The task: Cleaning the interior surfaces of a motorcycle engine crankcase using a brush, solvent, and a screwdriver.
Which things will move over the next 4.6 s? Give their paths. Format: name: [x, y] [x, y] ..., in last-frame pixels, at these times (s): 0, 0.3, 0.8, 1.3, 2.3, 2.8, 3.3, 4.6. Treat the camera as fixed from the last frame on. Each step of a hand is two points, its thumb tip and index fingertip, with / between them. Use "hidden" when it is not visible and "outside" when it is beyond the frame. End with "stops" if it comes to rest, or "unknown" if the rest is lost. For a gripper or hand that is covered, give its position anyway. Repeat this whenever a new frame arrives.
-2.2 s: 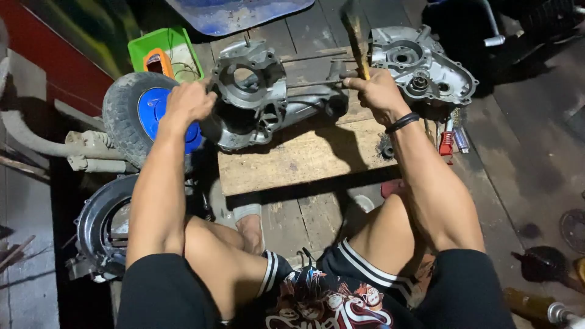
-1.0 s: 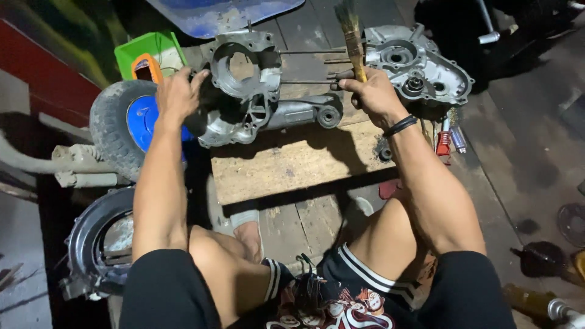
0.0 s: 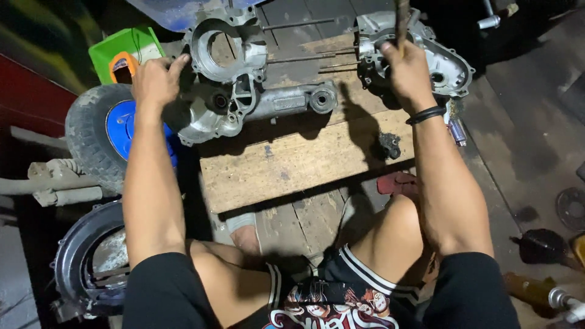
silver crankcase half with long arm and studs: [238, 85] [236, 86] [237, 88] [251, 98] [263, 104] [261, 102] [265, 103] [266, 104]
paintbrush with yellow wooden handle: [402, 23] [344, 38] [334, 36] [365, 33] [442, 56] [391, 118] stops
left hand: [187, 55]/[174, 62] [188, 56]/[178, 76] [191, 71]/[177, 68] [205, 82]/[191, 101] [213, 90]/[195, 107] [216, 91]/[200, 102] [217, 95]/[199, 108] [218, 90]/[208, 92]
right hand: [382, 44]/[384, 58] [328, 62]/[362, 69] [328, 67]/[344, 50] [356, 59]/[369, 70] [441, 61]/[450, 73] [398, 121]/[394, 115] [428, 116]/[431, 119] [479, 127]/[491, 135]

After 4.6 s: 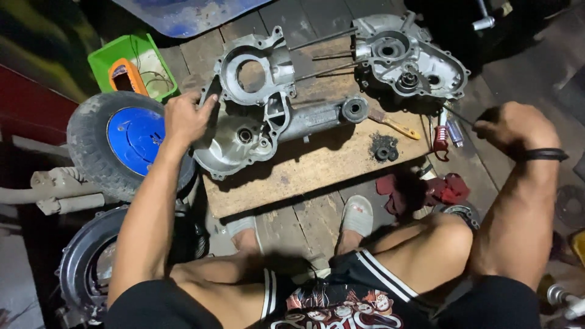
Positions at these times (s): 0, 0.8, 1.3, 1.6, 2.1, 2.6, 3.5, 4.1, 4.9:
screwdriver with amber handle: [471, 122] [364, 31] hidden hidden hidden hidden hidden hidden hidden
left hand: [216, 95]/[206, 97] [214, 99]/[197, 120] [217, 103]/[203, 117] [216, 103]/[201, 117] [217, 102]/[201, 117] [214, 102]/[198, 118] [215, 106]/[199, 119] [216, 109]/[200, 123] [212, 104]/[194, 120]
right hand: [474, 126]/[486, 134] [356, 38]/[360, 36] [307, 62]/[317, 66] [305, 60]/[314, 62] [308, 65]/[300, 55] [306, 55]/[303, 53] [299, 55]/[289, 56] [302, 47]/[299, 52] [296, 63]/[294, 54]

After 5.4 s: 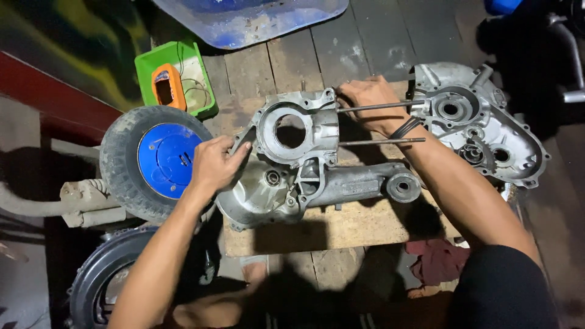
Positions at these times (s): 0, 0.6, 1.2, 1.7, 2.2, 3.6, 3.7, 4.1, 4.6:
left hand: [248, 147]/[227, 161] [248, 148]/[228, 161] [247, 148]/[227, 161] [250, 145]/[228, 159] [249, 143]/[230, 158] [249, 136]/[231, 149] [249, 136]/[230, 150] [250, 139]/[229, 154] [249, 146]/[229, 162]
right hand: [341, 102]/[348, 100] [344, 109]/[345, 101] [347, 113]/[348, 103] [339, 106]/[341, 98] [342, 109]/[335, 98] [339, 102]/[346, 104] [340, 104]/[348, 107] [340, 113]/[352, 112] [346, 114]/[355, 112]

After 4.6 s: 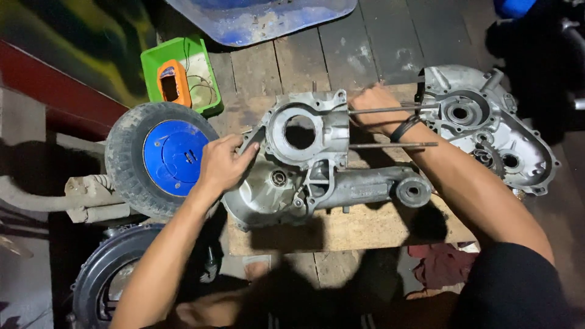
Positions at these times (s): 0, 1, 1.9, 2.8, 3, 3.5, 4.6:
silver crankcase half with long arm and studs: [306, 163] [307, 192] [308, 187] [308, 177] [307, 177] [308, 165] [307, 163]
left hand: [256, 144]/[235, 159] [257, 179]/[245, 182] [259, 173]/[244, 178] [260, 160]/[239, 171] [261, 160]/[241, 172] [259, 148]/[239, 161] [259, 147]/[240, 159]
right hand: [353, 115]/[361, 112] [341, 124]/[346, 114] [330, 131]/[336, 135] [343, 129]/[360, 127] [338, 119]/[348, 118] [333, 108]/[343, 107] [325, 104]/[339, 106]

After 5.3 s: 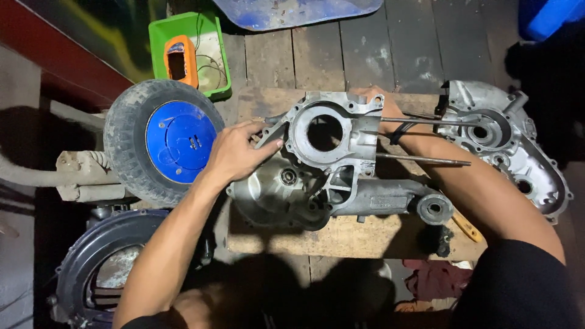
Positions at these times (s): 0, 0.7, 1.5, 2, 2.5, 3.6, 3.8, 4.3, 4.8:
silver crankcase half with long arm and studs: [324, 164] [324, 165] [324, 164] [324, 162] [324, 162] [327, 170] [326, 166] [327, 182] [327, 182]
left hand: [278, 140]/[268, 131] [280, 138]/[258, 149] [278, 137]/[256, 150] [277, 136]/[254, 150] [276, 132]/[263, 139] [272, 138]/[265, 127] [270, 135]/[260, 114] [327, 216]/[332, 169] [328, 216]/[327, 168]
right hand: [342, 105]/[353, 111] [338, 111]/[349, 110] [343, 93]/[353, 103] [339, 100]/[356, 103] [342, 103]/[354, 109] [439, 216]/[451, 197] [429, 222]/[445, 201] [430, 214]/[443, 197] [432, 215]/[445, 201]

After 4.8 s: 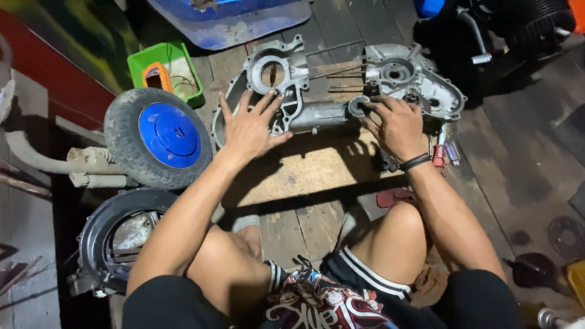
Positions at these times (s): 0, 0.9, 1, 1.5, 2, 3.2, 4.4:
silver crankcase half with long arm and studs: [279, 101] [279, 101] [279, 101] [279, 101] [279, 101] [281, 112] [280, 109]
screwdriver with amber handle: [272, 74] hidden hidden hidden hidden hidden [293, 75]
left hand: [288, 134]/[280, 101] [287, 138]/[278, 104] [285, 138]/[281, 106] [262, 142]/[285, 114] [262, 145]/[286, 118] [246, 98]/[236, 88] [239, 105]/[239, 100]
right hand: [361, 118]/[367, 107] [406, 123]/[413, 107] [410, 130]/[417, 116] [389, 127]/[399, 110] [355, 132]/[363, 102] [363, 123]/[360, 110] [302, 76]/[286, 79]

